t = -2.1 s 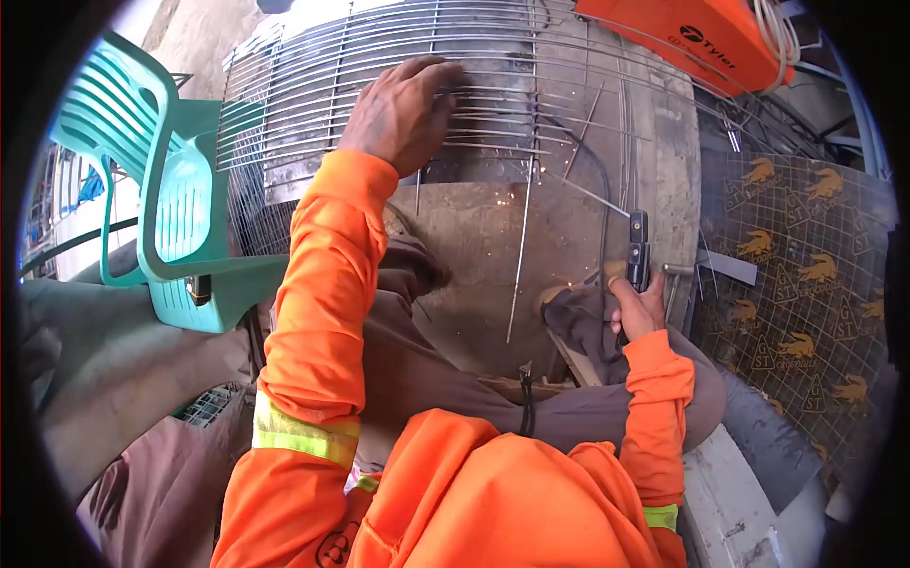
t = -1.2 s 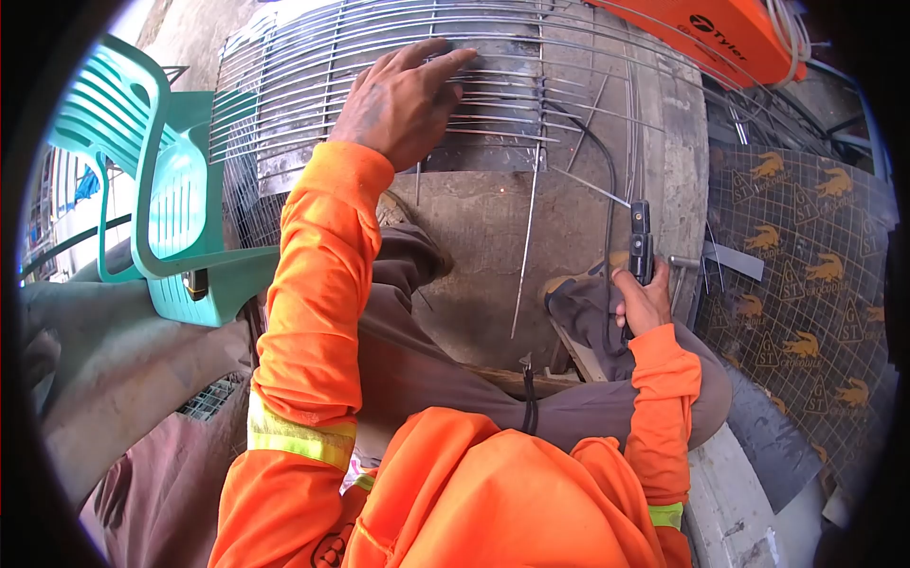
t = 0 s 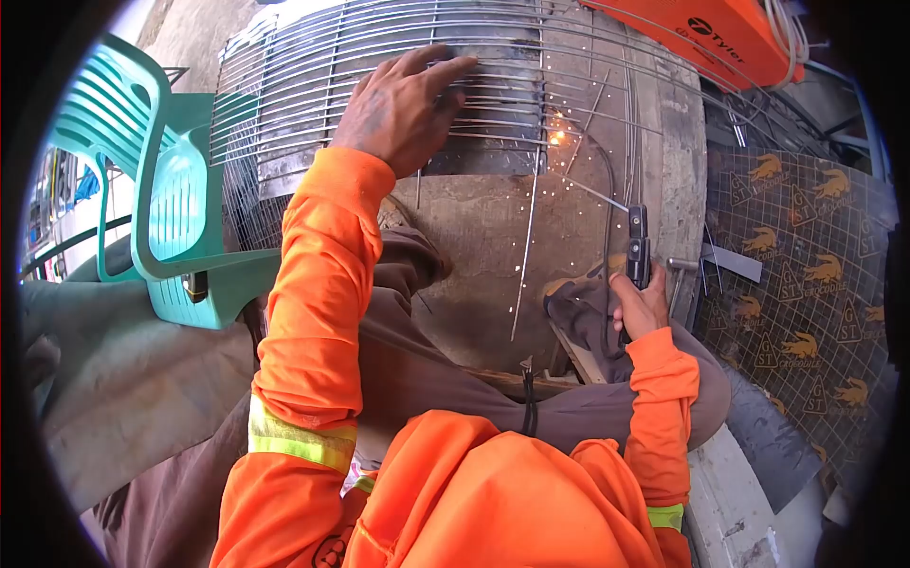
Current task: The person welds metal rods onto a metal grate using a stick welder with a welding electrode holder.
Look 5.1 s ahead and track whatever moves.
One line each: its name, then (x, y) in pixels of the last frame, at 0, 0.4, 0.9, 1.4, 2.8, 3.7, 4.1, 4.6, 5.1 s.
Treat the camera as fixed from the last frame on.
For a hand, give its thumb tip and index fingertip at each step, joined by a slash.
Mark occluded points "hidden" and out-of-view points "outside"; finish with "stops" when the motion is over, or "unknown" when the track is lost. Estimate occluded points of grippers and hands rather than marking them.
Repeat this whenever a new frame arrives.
black electrode holder with welding rod: (638, 251) (636, 251) (646, 252) (650, 252) (665, 246) (662, 246) (659, 244) stops
right hand: (617, 274)/(643, 263) (612, 274)/(632, 265) (622, 273)/(639, 264) (624, 274)/(642, 266) (637, 260)/(692, 230) (633, 258)/(688, 230) stops

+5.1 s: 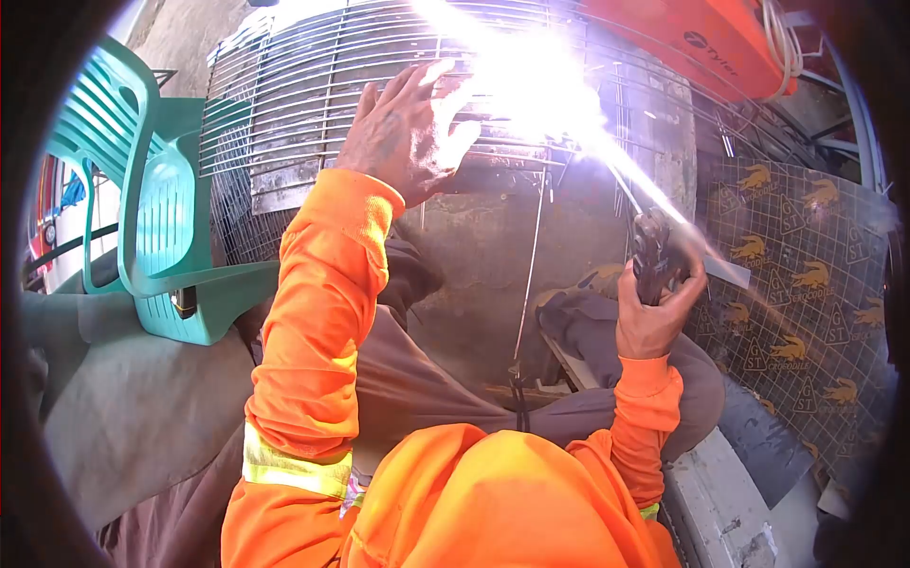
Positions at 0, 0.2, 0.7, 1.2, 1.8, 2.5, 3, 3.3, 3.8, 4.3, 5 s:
black electrode holder with welding rod: (654, 257) (676, 261) (684, 268) (683, 269) (682, 269) (679, 265) (674, 261) (665, 258) (666, 256) (660, 252) (649, 248)
left hand: (466, 125)/(466, 81) (467, 124)/(475, 70) (467, 115)/(464, 62) (481, 117)/(455, 60) (480, 113)/(458, 56) (489, 114)/(466, 57) unknown
right hand: (626, 272)/(680, 243) (637, 268)/(689, 248) (647, 271)/(692, 256) (645, 273)/(689, 258) (644, 273)/(687, 256) (640, 271)/(684, 254) (637, 268)/(685, 250) (634, 266)/(691, 243) (630, 263)/(689, 241) (628, 262)/(687, 238) (621, 258)/(681, 233)

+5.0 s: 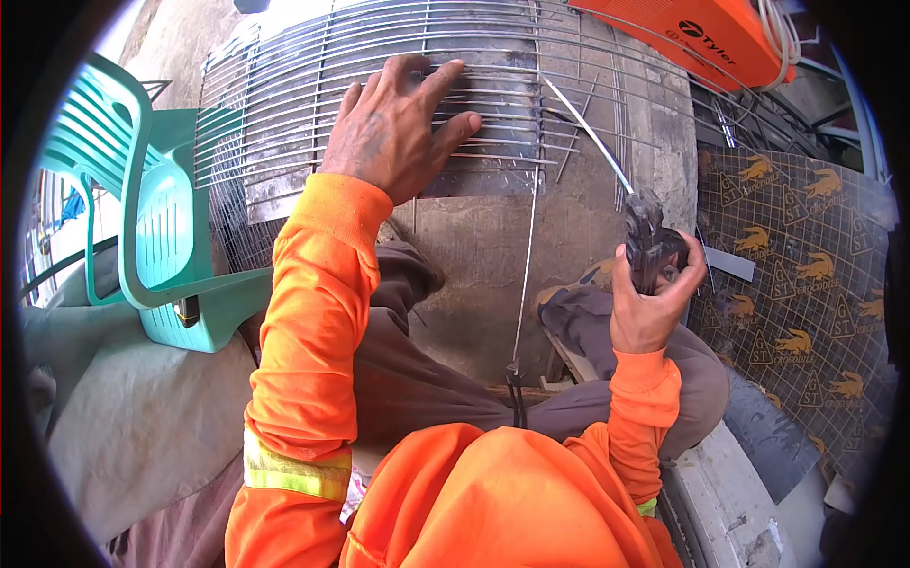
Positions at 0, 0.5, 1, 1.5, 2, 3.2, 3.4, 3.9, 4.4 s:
black electrode holder with welding rod: (648, 246) (651, 247) (645, 245) (651, 246) (645, 244) (715, 238) (709, 231) stops
left hand: (480, 121)/(456, 58) (478, 121)/(455, 60) (480, 123)/(457, 60) (478, 122)/(457, 59) (478, 121)/(451, 59) (481, 104)/(450, 41) (482, 99)/(453, 38) (481, 99)/(455, 44) (475, 96)/(452, 52)
right hand: (620, 256)/(680, 230) (621, 259)/(683, 233) (619, 258)/(677, 232) (622, 257)/(680, 233) (618, 258)/(675, 229) (674, 256)/(731, 227) (669, 251)/(721, 222) (663, 250)/(717, 217) (669, 246)/(720, 213)

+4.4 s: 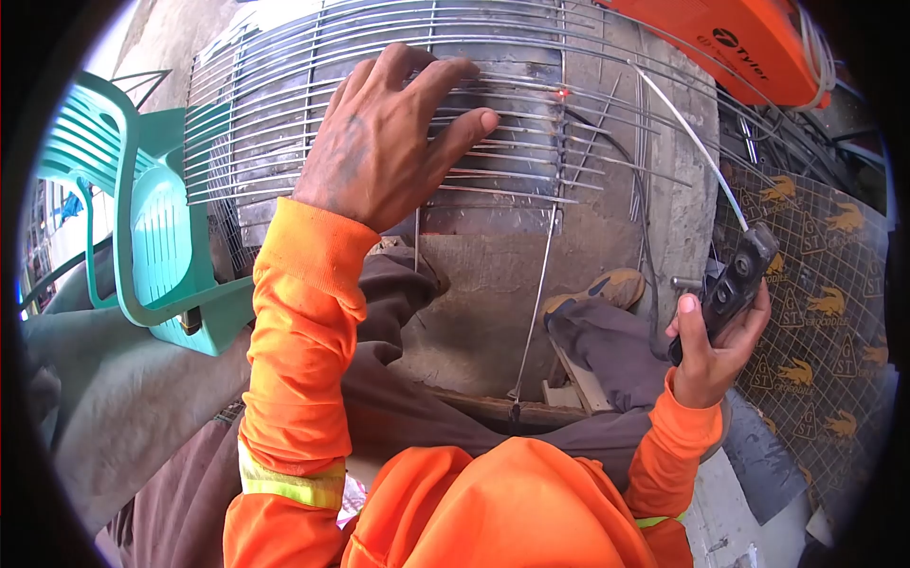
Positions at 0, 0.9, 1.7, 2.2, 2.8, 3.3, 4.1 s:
black electrode holder with welding rod: (732, 287) (736, 287) (729, 285) (733, 292) (730, 289) (756, 298) (747, 296)
left hand: (492, 126)/(465, 66) (473, 113)/(439, 56) (446, 50)/(414, 30) (467, 54)/(410, 32) (437, 48)/(407, 32) (443, 45)/(413, 28) (466, 56)/(422, 41)
right hand: (688, 301)/(745, 266) (691, 301)/(749, 268) (687, 302)/(744, 265) (689, 315)/(744, 275) (687, 311)/(743, 272) (717, 305)/(761, 275) (706, 310)/(757, 278)

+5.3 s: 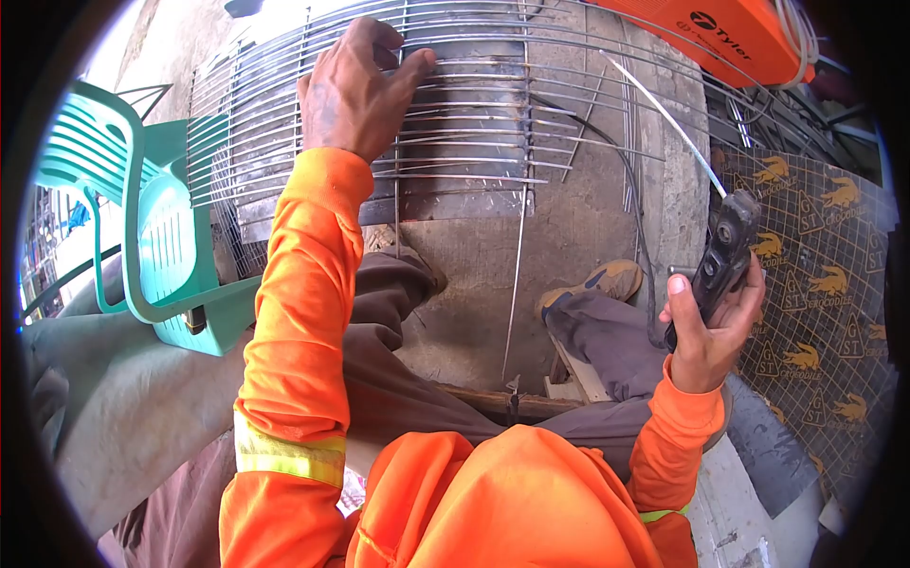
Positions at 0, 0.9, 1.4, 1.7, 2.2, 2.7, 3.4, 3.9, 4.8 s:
black electrode holder with welding rod: (722, 258) (793, 305) (809, 323) (804, 347) (789, 373) (783, 344) (769, 300) stops
metal T-handle socket wrench: (678, 271) (678, 271) (678, 271) (664, 271) (617, 269) (287, 20) (337, 7) (344, 14) (347, 18)
left hand: (431, 54)/(391, 47) (715, 246)/(711, 227) (677, 290)/(673, 275) (717, 298)/(709, 283) (499, 371)/(500, 258) (112, 71)/(130, 41) unknown
right hand: (677, 281)/(733, 245) (778, 314)/(781, 320) (808, 338)/(800, 328) (816, 333)/(806, 323) (817, 369)/(813, 347) (806, 330)/(800, 305) (774, 285)/(777, 258) (766, 281)/(772, 255) (764, 276)/(770, 253)

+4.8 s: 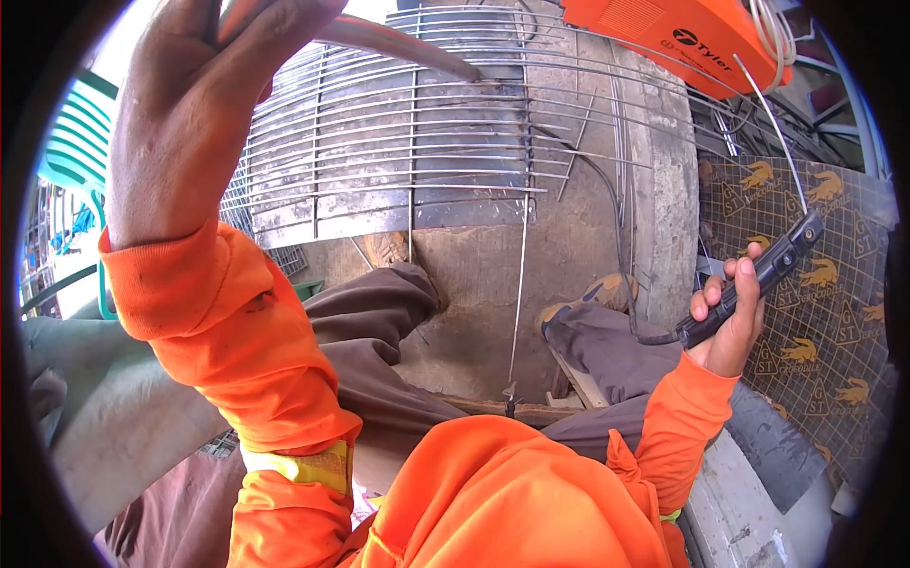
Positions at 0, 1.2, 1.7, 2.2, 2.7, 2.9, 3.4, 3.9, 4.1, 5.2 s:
black electrode holder with welding rod: (754, 280) hidden (751, 278) (751, 279) (756, 286) (757, 288) (757, 291) (756, 289) (754, 287) (652, 265)
metal T-handle socket wrench: (381, 40) (377, 36) (411, 32) (419, 28) outside outside (530, 9) (534, 9) (545, 9) (515, 52)

